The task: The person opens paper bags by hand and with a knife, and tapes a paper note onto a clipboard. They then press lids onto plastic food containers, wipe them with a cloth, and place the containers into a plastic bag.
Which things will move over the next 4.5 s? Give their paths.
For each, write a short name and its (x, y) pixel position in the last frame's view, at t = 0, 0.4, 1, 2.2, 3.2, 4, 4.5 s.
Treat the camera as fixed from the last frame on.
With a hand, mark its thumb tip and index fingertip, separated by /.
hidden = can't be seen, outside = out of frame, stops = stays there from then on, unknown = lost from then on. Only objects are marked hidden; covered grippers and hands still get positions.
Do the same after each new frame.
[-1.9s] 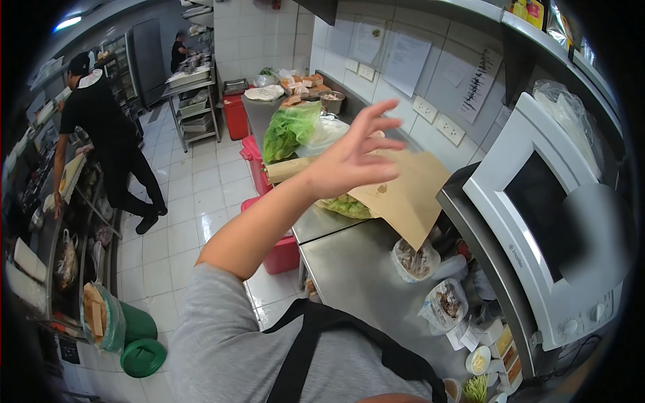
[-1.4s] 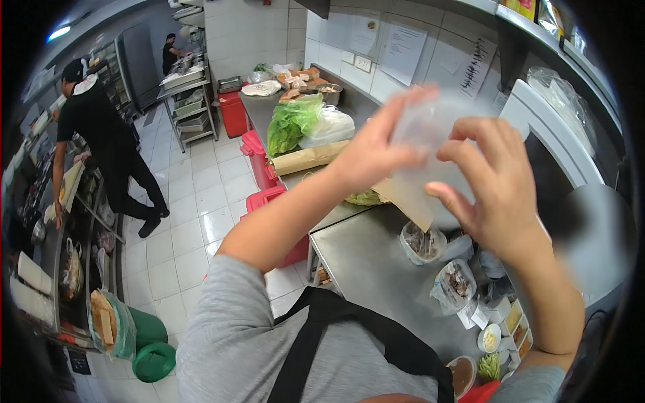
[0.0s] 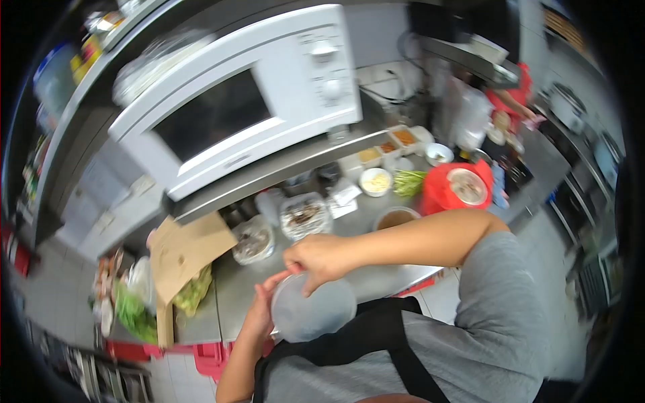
clear round plastic lid: (313, 306) (322, 246) (319, 261) stops
clear round plastic lid: hidden (252, 288) (183, 285) outside hidden hidden hidden
pink paper note: hidden (558, 141) (558, 141) (550, 149) (590, 201) (582, 138) (557, 144)
left hand: (255, 284)/(289, 272) (231, 299)/(221, 284) (172, 303)/(161, 293) outside (526, 213)/(524, 199) (532, 155)/(529, 155) (524, 150)/(522, 148)
right hand: (309, 293)/(301, 269) (355, 244)/(356, 225) (501, 154)/(499, 145) (552, 162)/(552, 158) (539, 225)/(537, 217) (549, 167)/(548, 157) (550, 165)/(550, 153)

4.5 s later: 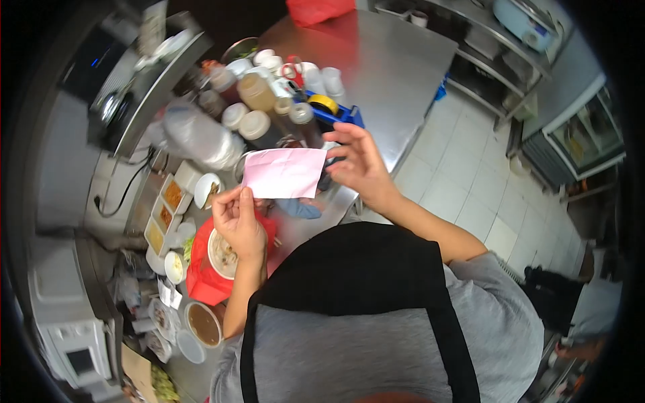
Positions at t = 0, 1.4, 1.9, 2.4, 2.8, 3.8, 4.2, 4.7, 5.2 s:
pink paper note: (284, 173) (414, 128) (414, 131) (412, 133) (418, 128) (393, 130) (419, 91) (435, 74) (411, 71)
clipboard with white sheets: hidden hidden hidden (404, 162) (448, 146) (444, 95) (418, 109) (417, 105) (414, 115)
left hand: (246, 190)/(240, 191) (403, 144)/(400, 139) (403, 146)/(400, 140) (402, 148)/(399, 140) (403, 144)/(402, 137) (374, 142)/(356, 130) (396, 103)/(396, 100) (406, 95)/(403, 89) (407, 86)/(398, 83)
right hand: (332, 173)/(332, 133) (392, 144)/(388, 137) (394, 138)/(390, 132) (415, 107)/(405, 110) (476, 127)/(466, 137) (484, 84)/(469, 85) (441, 82)/(435, 90) (416, 63)/(412, 59) (411, 68)/(408, 68)

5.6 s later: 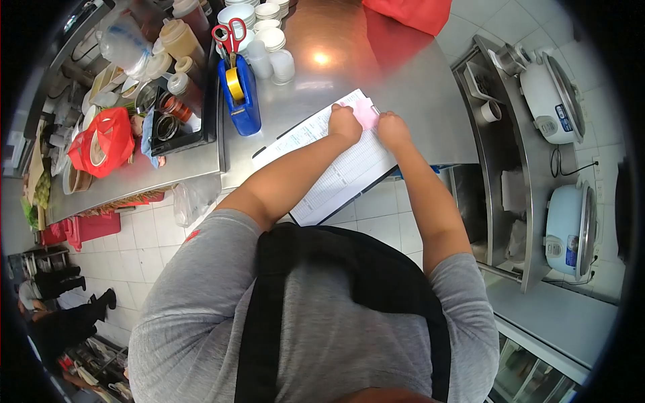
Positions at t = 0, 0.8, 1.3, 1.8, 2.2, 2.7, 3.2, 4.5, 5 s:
pink paper note: (365, 114) (353, 118) (292, 123) (295, 120) (294, 120) (301, 116) (302, 116) (305, 118) (308, 114)
clipboard with white sheets: (328, 166) (322, 156) (306, 173) (302, 173) (302, 164) (304, 162) (307, 165) (311, 165) (310, 161)
left hand: (352, 122)/(351, 116) (261, 223)/(247, 203) (261, 212)/(250, 190) (273, 226)/(255, 194) (271, 228)/(258, 192) (271, 207)/(276, 198) (260, 203)/(265, 195) (288, 95)/(289, 96) (294, 108)/(286, 88)
right hand: (383, 124)/(384, 123) (350, 171)/(337, 169) (359, 171)/(375, 164) (323, 117)/(324, 98) (320, 105)/(321, 96) (330, 103)/(331, 101) (331, 106)/(330, 105) (332, 107)/(330, 106) (335, 113)/(337, 95)

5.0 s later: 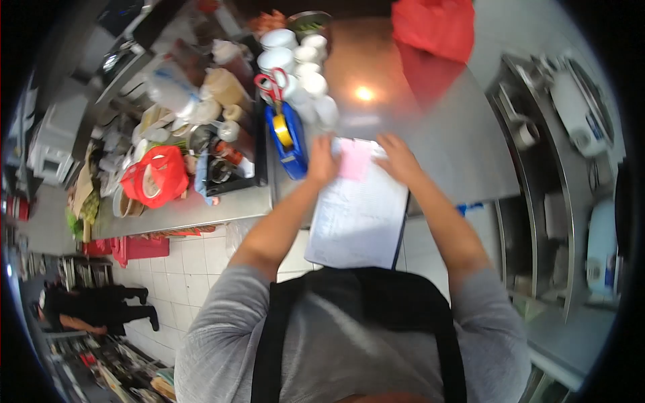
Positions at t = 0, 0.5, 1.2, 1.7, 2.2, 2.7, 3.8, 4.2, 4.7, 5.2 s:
clear round plastic lid: (118, 203) (118, 203) (118, 203) (118, 203) (118, 203) (118, 203) (118, 203) (118, 203) (125, 255) (114, 261)
pink paper note: (354, 160) (348, 162) (463, 254) (408, 215) hidden hidden hidden hidden hidden hidden
clipboard with white sheets: (358, 206) (356, 205) (423, 275) (375, 238) hidden hidden hidden hidden hidden hidden
left hand: (340, 154)/(331, 135) (319, 241)/(322, 232) (283, 314)/(284, 303) (250, 351)/(248, 344) (280, 341)/(275, 332) (277, 331)/(271, 323) (178, 326)/(176, 320) (157, 309)/(156, 306) (104, 270)/(105, 268) (84, 272)/(84, 269)
right hand: (379, 158)/(380, 140) (402, 223)/(381, 226) (446, 307)/(438, 295) (399, 262)/(391, 252) (377, 193)/(367, 188) (377, 190)/(367, 188) (116, 256)/(112, 236) (118, 236)/(110, 219) (114, 272)/(110, 270) (84, 271)/(81, 266)

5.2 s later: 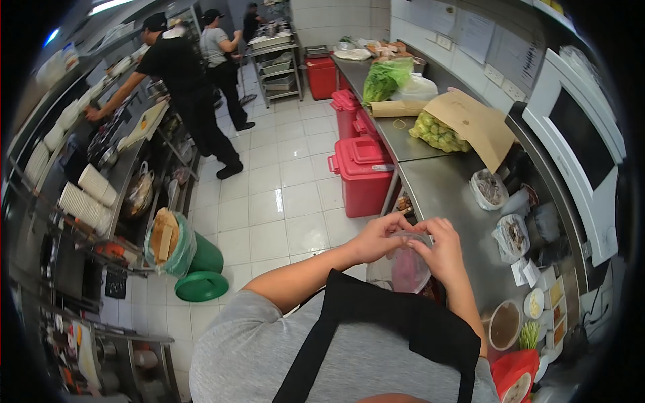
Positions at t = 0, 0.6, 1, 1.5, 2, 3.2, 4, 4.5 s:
clear round plastic lid: (400, 263) (391, 264) (399, 266) (409, 264) (467, 263) (500, 322) stops
clear round plastic lid: hidden hidden hidden (397, 258) (433, 202) (451, 216) stops
left hand: (405, 237)/(410, 233) (391, 228)/(387, 234) (401, 231)/(397, 237) (411, 229)/(412, 232) (422, 192)/(423, 193) (493, 352)/(525, 317) (494, 351)/(526, 318) (487, 341)/(524, 315)
right hand: (410, 246)/(421, 231) (398, 244)/(407, 225) (408, 246)/(415, 227) (428, 258)/(437, 242) (461, 285)/(465, 281) (524, 323)/(521, 321) (524, 325)/(523, 323) (521, 322)/(519, 320)

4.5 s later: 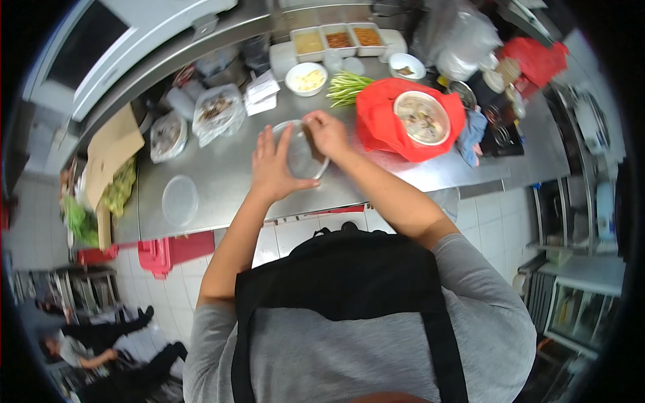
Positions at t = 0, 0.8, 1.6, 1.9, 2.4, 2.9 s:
plastic container of brown soup: (301, 154) (290, 161) stops
left hand: (313, 184)/(290, 125) (281, 210)/(227, 183) (429, 206)/(418, 177) (427, 204)/(422, 176) (493, 211)/(493, 202) (513, 209)/(510, 200)
right hand: (308, 119)/(307, 119) (471, 183)/(481, 171) (448, 208)/(449, 203) (501, 178)/(502, 174) (505, 151)/(515, 141) (514, 143)/(515, 134)

